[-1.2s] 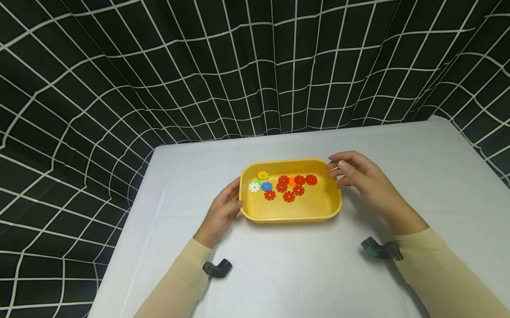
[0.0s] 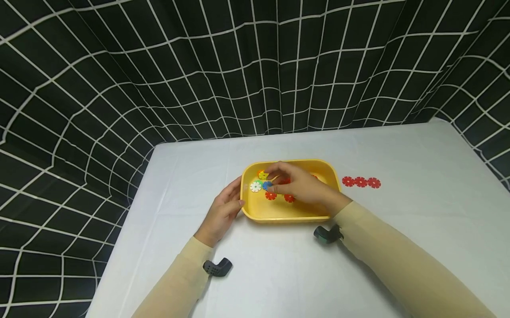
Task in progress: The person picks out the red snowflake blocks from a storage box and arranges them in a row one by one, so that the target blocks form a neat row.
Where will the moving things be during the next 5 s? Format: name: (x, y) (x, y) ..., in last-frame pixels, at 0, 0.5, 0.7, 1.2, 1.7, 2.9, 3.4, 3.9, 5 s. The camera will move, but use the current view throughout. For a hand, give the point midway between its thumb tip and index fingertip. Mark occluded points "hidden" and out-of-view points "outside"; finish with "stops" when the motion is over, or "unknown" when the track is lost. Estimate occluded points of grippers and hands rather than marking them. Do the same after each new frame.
red snowflake block: (271, 195) (271, 195) (272, 196) (272, 196) (273, 197) (276, 182) (301, 173) (333, 171) (388, 180)
right hand: (272, 180) (273, 194) (274, 195) (274, 194) (274, 197) (281, 180) (306, 170) (339, 167) (396, 175)

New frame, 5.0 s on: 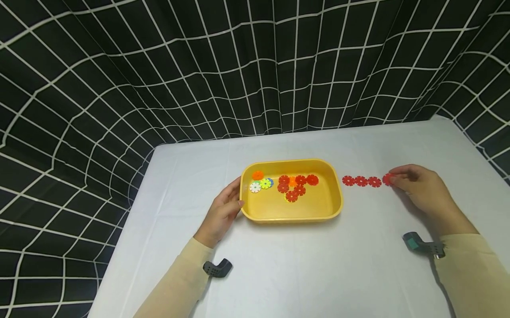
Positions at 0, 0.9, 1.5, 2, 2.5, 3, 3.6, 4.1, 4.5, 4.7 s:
right hand: (397, 174) (397, 174) (387, 160) (352, 154) (312, 159) (284, 162) (283, 184) (284, 186) (285, 178) (285, 173)

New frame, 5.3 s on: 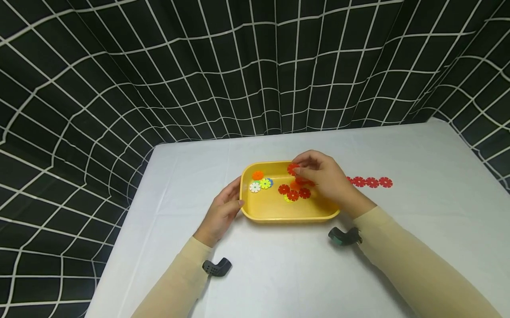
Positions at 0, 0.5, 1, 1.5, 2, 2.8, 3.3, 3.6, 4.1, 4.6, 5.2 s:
red snowflake block: (293, 169) (314, 168) (351, 167) (392, 170) (400, 180) stops
right hand: (299, 167) (319, 165) (358, 164) (397, 168) (410, 173) (408, 175) (397, 164) (368, 162) (316, 166) (287, 168) (285, 185)

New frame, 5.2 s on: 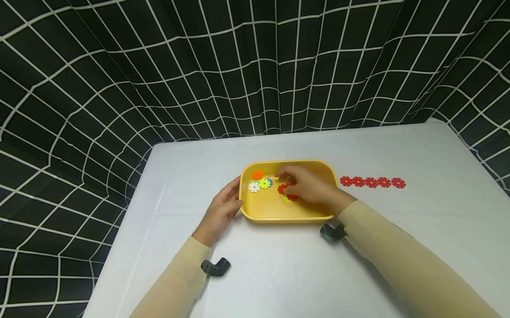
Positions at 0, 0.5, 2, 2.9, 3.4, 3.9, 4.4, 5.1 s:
red snowflake block: (283, 189) (280, 187) (343, 167) (413, 174) (412, 181) stops
right hand: (284, 185) (285, 186) (350, 164) (421, 169) (422, 176) (425, 176) (426, 174) (392, 160)

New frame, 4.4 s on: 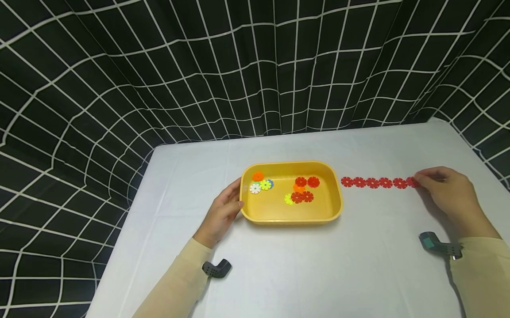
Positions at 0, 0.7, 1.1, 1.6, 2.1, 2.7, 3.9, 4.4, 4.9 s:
red snowflake block: (313, 182) (313, 182) (313, 182) (313, 182) (310, 181) (298, 184) (281, 190) (268, 192) (268, 192)
red snowflake block: (300, 182) (300, 182) (300, 182) (300, 182) (300, 182) (286, 183) (280, 183) stops
right hand: (428, 174) (393, 160) (348, 163) (308, 166) (308, 160) (300, 167) (291, 190) (280, 180) (287, 178)

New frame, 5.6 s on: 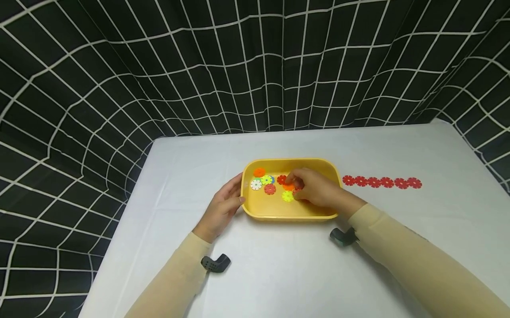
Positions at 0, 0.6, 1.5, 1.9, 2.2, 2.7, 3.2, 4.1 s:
red snowflake block: (296, 188) (295, 178) (319, 166) (353, 167) (384, 169) (428, 173) (429, 182) hidden
right hand: (295, 191) (296, 179) (323, 160) (359, 162) (391, 166) (435, 168) (444, 178) (416, 160)

